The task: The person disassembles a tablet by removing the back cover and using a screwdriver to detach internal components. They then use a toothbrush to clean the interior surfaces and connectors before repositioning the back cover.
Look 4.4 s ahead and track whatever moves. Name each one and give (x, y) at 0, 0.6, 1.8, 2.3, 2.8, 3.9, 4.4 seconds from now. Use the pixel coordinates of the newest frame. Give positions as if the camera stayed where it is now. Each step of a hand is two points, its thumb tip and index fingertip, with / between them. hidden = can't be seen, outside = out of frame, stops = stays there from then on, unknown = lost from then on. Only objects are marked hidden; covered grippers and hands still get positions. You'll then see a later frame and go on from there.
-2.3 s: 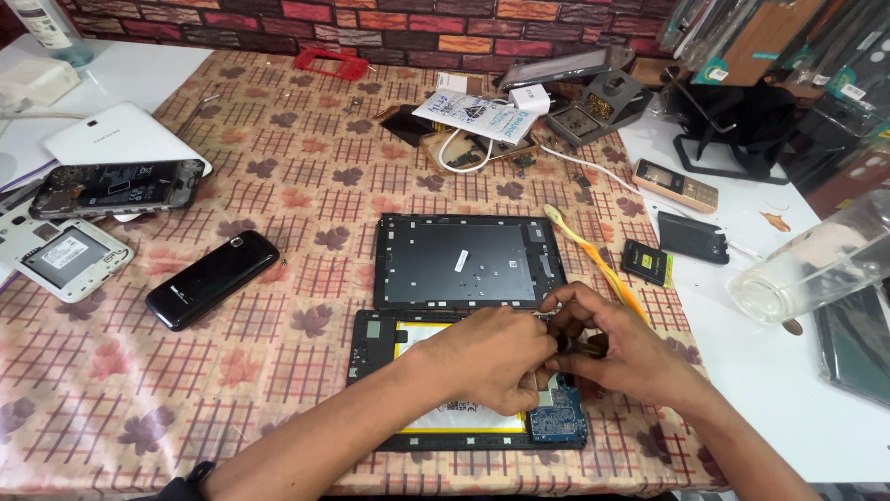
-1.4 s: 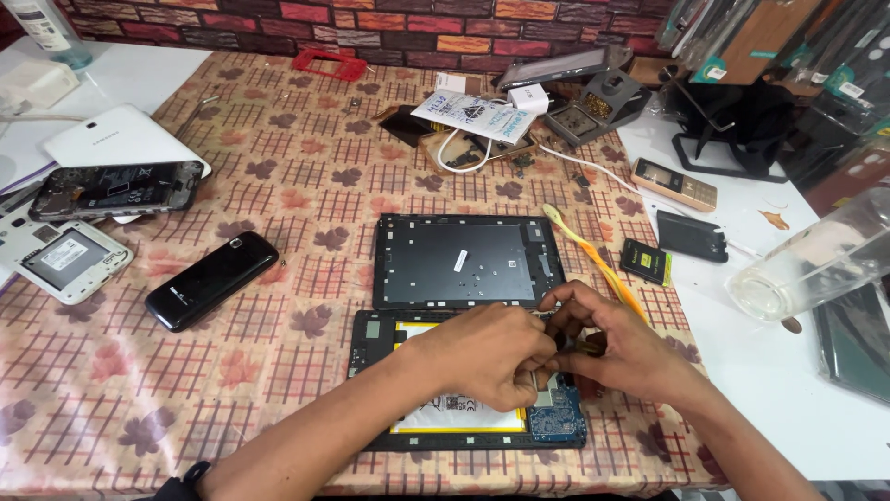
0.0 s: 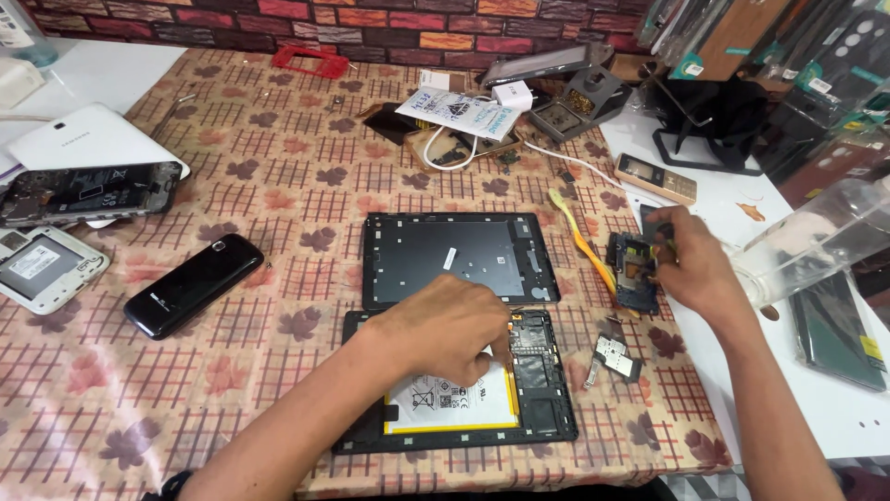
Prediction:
yellow and orange toothbrush: (584, 246) (581, 247) (574, 334) (569, 347) (578, 315) (586, 310) (605, 305)
blue circuit board: (633, 273) (624, 249) stops
left hand: (476, 365)/(501, 365) (507, 376)/(502, 350) (488, 353)/(500, 350) (488, 353)/(502, 346) (484, 345)/(495, 330) (480, 345)/(495, 325) (486, 331)/(478, 321)
right hand: (666, 255)/(655, 219) (591, 275)/(594, 248) (594, 344)/(569, 330) (591, 354)/(568, 341) (598, 324)/(578, 306) (614, 318)/(596, 313) (621, 315)/(603, 299)

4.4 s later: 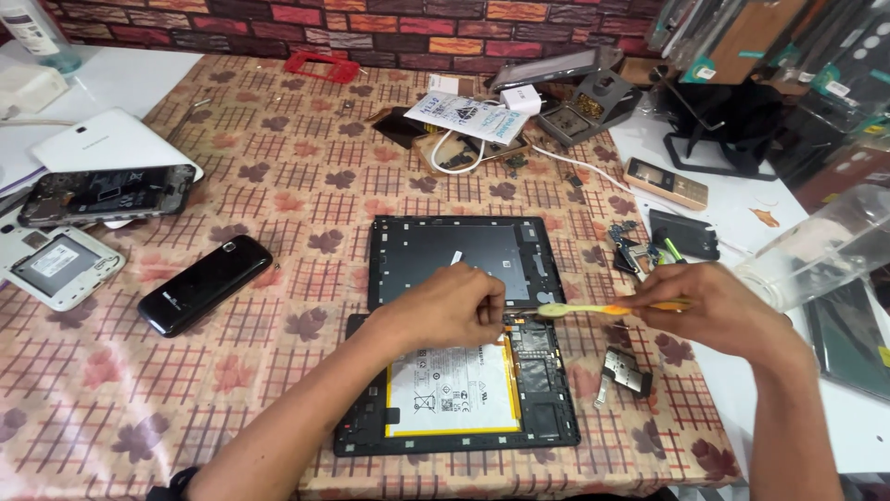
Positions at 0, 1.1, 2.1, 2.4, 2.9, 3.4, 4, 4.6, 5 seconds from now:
yellow and orange toothbrush: (615, 309) (593, 316) (603, 328) (600, 308) (592, 313) (601, 308) (605, 307) (617, 313) (625, 301)
left hand: (494, 333)/(486, 323) (470, 336)/(482, 329) stops
right hand: (631, 319)/(613, 302) (632, 324)/(598, 310) (644, 336)/(607, 323) (638, 316)/(606, 298) (637, 319)/(598, 304) (652, 323)/(601, 303) (654, 325)/(606, 298) (652, 321)/(617, 301) (665, 335)/(617, 305)

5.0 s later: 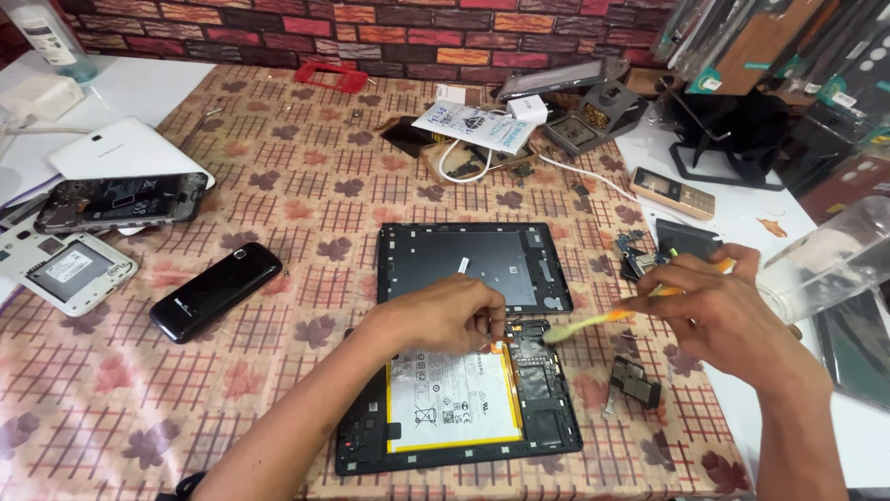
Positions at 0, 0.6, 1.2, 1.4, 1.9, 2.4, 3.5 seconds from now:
yellow and orange toothbrush: (631, 310) (649, 303) (599, 303) (589, 304) (590, 312) stops
left hand: (478, 349)/(488, 338) (477, 347)/(490, 338) (483, 348)/(490, 339) (481, 347)/(491, 339) (478, 346)/(488, 338) (477, 346)/(487, 338) (490, 367)/(493, 334)
right hand: (671, 345)/(623, 313) (672, 323)/(630, 303) (616, 316)/(587, 305) (612, 318)/(576, 300) (601, 326)/(576, 312) (602, 327)/(573, 310) (609, 324)/(587, 305)

